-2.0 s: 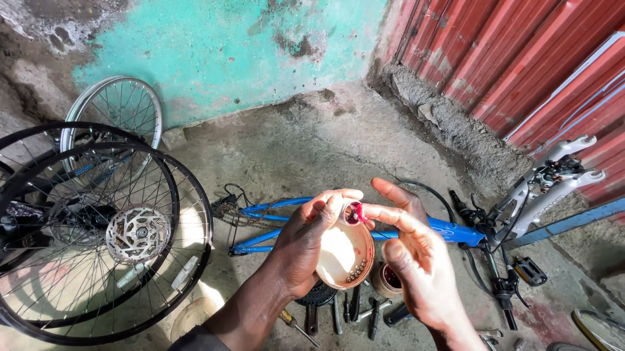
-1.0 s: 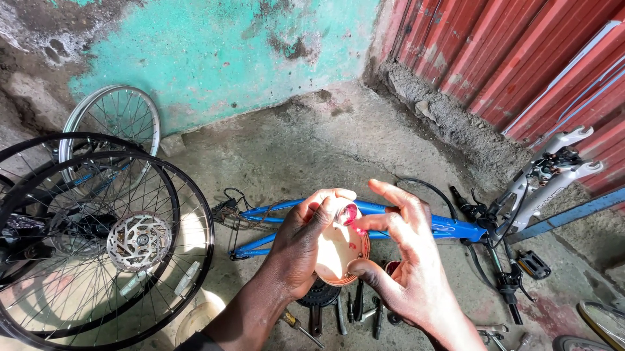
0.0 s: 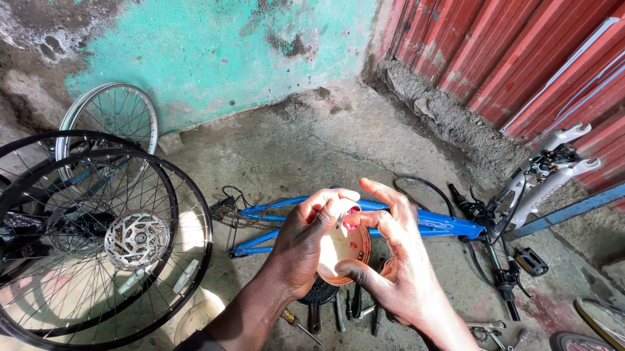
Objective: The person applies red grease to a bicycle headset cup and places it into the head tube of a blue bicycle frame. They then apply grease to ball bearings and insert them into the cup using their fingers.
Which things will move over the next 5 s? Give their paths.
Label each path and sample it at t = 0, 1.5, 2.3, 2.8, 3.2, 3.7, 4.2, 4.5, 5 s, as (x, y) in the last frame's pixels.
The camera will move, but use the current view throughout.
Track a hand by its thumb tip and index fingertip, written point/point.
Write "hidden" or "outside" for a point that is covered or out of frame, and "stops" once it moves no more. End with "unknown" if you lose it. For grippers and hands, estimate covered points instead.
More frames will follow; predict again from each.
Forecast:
small metal bearing cup with red grease: (350, 215) (352, 215) (333, 190) (332, 196) (335, 200) (343, 199) stops
round shallow lid holding ball bearings: (341, 251) (342, 254) (330, 237) (328, 241) (330, 242) (335, 239) stops
left hand: (338, 206)/(355, 202) (339, 207)/(355, 201) (316, 190)/(334, 186) (316, 199)/(330, 189) (322, 201)/(335, 196) (326, 200)/(341, 193) (327, 201)/(342, 193) stops
right hand: (339, 270)/(348, 226) (347, 250)/(370, 214) (435, 218)/(383, 180) (422, 210)/(409, 199) (397, 282)/(399, 262) (386, 279)/(387, 272) (389, 277)/(393, 275) (391, 283)/(395, 275) (390, 282)/(399, 277)

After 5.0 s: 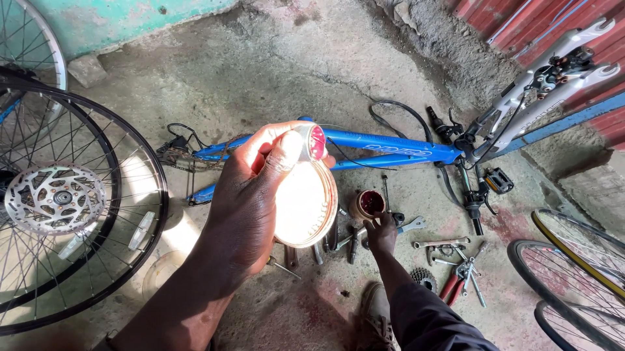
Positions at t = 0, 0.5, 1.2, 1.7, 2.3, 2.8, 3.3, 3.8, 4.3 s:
small metal bearing cup with red grease: (311, 142) (314, 144) (319, 146) (315, 142) (306, 144) (322, 167) (325, 170) (316, 165) (317, 153)
round shallow lid holding ball bearings: (302, 201) (305, 203) (307, 205) (304, 202) (289, 214) (289, 240) (289, 241) (285, 234) (298, 229)
left hand: (293, 147)/(313, 128) (296, 148)/(315, 129) (299, 152)/(318, 130) (295, 142)/(313, 128) (277, 132)/(310, 127) (289, 162)/(328, 156) (296, 162)/(326, 167) (290, 155)/(319, 158) (287, 149)/(324, 142)
right hand: (366, 223)/(376, 217) (368, 222)/(372, 209) (361, 222)/(372, 210) (362, 222)/(375, 210) (375, 209)/(386, 149) (319, 289)/(322, 238) (316, 289)/(318, 241) (312, 300)/(318, 235) (348, 226)/(347, 178)

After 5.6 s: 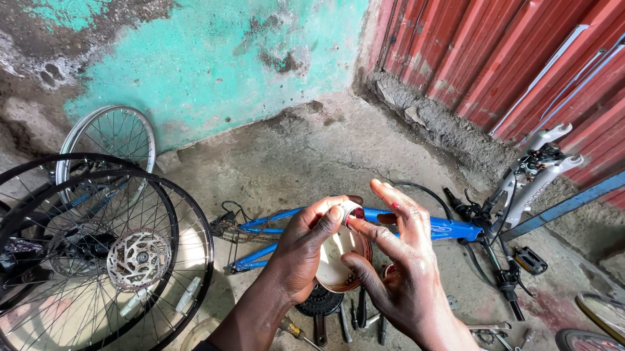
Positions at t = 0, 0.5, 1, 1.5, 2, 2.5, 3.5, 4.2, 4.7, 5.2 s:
small metal bearing cup with red grease: (353, 214) (353, 219) (354, 223) (351, 217) (353, 215) (352, 215) (359, 220) (338, 205) (339, 206) (336, 201)
round shallow lid holding ball bearings: (341, 257) (342, 260) (344, 263) (343, 260) (342, 258) (345, 259) (343, 265) (329, 253) stops
left hand: (339, 213)/(354, 204) (338, 211)/(357, 204) (341, 216)/(362, 207) (334, 212)/(354, 201) (337, 214)/(354, 199) (337, 213)/(355, 201) (341, 216)/(349, 222) (321, 207)/(340, 204) (322, 207)/(338, 207) (318, 203)/(334, 200)
right hand: (344, 259)/(347, 220) (347, 263)/(357, 240) (344, 260)/(354, 222) (344, 261)/(361, 243) (348, 261)/(361, 244) (346, 253)/(353, 227) (362, 244)/(378, 192) (372, 278)/(355, 257) (373, 279)/(345, 266) (355, 285)/(336, 266)

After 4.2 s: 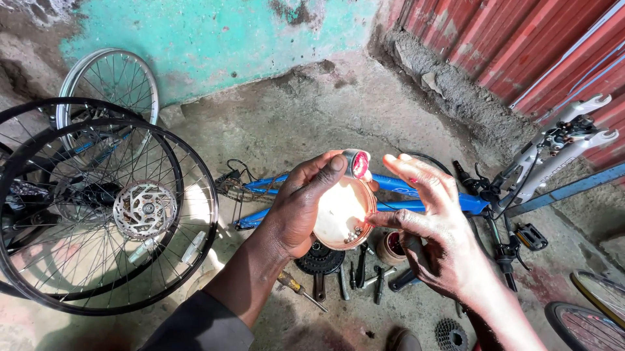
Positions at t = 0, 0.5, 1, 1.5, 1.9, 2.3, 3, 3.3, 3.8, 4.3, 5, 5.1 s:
small metal bearing cup with red grease: (356, 163) (357, 164) (352, 160) (354, 161) (354, 161) (364, 171) (368, 170) (361, 169) (358, 166) (360, 168) (374, 174) (376, 174)
round shallow lid holding ball bearings: (343, 213) (343, 212) (341, 208) (343, 210) (345, 211) (350, 218) (353, 220) (350, 217) stops
left hand: (339, 163)/(358, 163) (339, 164)/(355, 166) (334, 160)/(350, 159) (339, 161)/(356, 159) (337, 161)/(354, 160) (343, 169)/(364, 164) (348, 171)/(370, 169) (342, 170)/(359, 166) (337, 167)/(353, 166) (335, 164)/(354, 175) (368, 177)/(377, 164) (370, 180)/(377, 164)
right hand: (388, 240)/(370, 218) (385, 242)/(358, 226) (366, 246)/(348, 226) (370, 223)/(369, 207) (375, 215)/(379, 206) (373, 206)/(381, 181) (362, 213)/(364, 178) (362, 215)/(363, 184) (356, 221)/(357, 171) (370, 206)/(377, 177) (342, 239)/(379, 221) (339, 242)/(377, 223)

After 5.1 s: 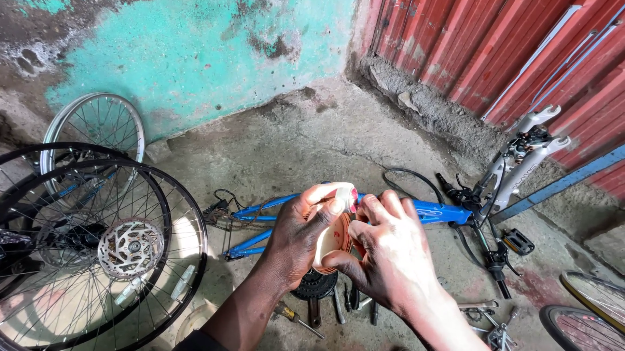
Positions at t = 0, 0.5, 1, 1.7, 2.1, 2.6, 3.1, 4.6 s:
left hand: (342, 206)/(350, 189) (333, 202)/(340, 183) (338, 208)/(350, 191) (338, 215)/(348, 188) (340, 218)/(348, 193) (325, 201)/(342, 197) (327, 205)/(340, 192) (329, 211)/(347, 189)
right hand: (319, 268)/(355, 246) (339, 238)/(371, 231) (372, 220)/(354, 199) (364, 224)/(365, 224) (357, 223)/(369, 188) (372, 221)/(373, 192) (384, 249)/(351, 245) (368, 225)/(352, 209)

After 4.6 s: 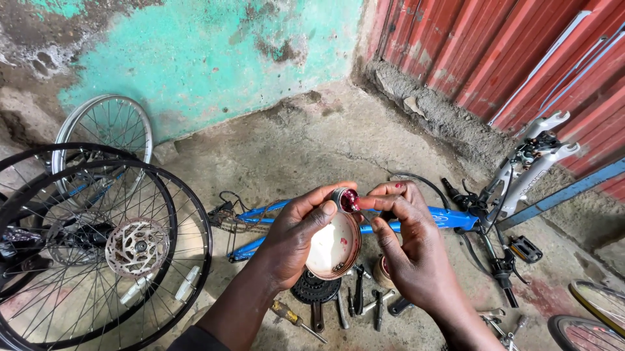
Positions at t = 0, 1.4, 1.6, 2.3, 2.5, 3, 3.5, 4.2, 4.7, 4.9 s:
small metal bearing cup with red grease: (346, 200) (351, 208) (350, 208) (347, 209) (336, 193) (332, 189) (333, 191) (337, 191) stops
round shallow lid holding ball bearings: (331, 245) (333, 251) (334, 251) (330, 251) (326, 238) (320, 236) (320, 236) (323, 237) stops
left hand: (334, 211)/(352, 189) (340, 213)/(359, 199) (339, 214)/(359, 199) (336, 213)/(355, 201) (323, 202)/(335, 185) (317, 195)/(336, 185) (319, 198)/(335, 188) (323, 200)/(337, 189) stops
right hand: (372, 225)/(357, 209) (387, 240)/(366, 223) (385, 239)/(361, 219) (384, 238)/(356, 219) (384, 238)/(362, 226) (378, 255)/(343, 245) (373, 261)/(334, 254) (356, 243)/(362, 231) stops

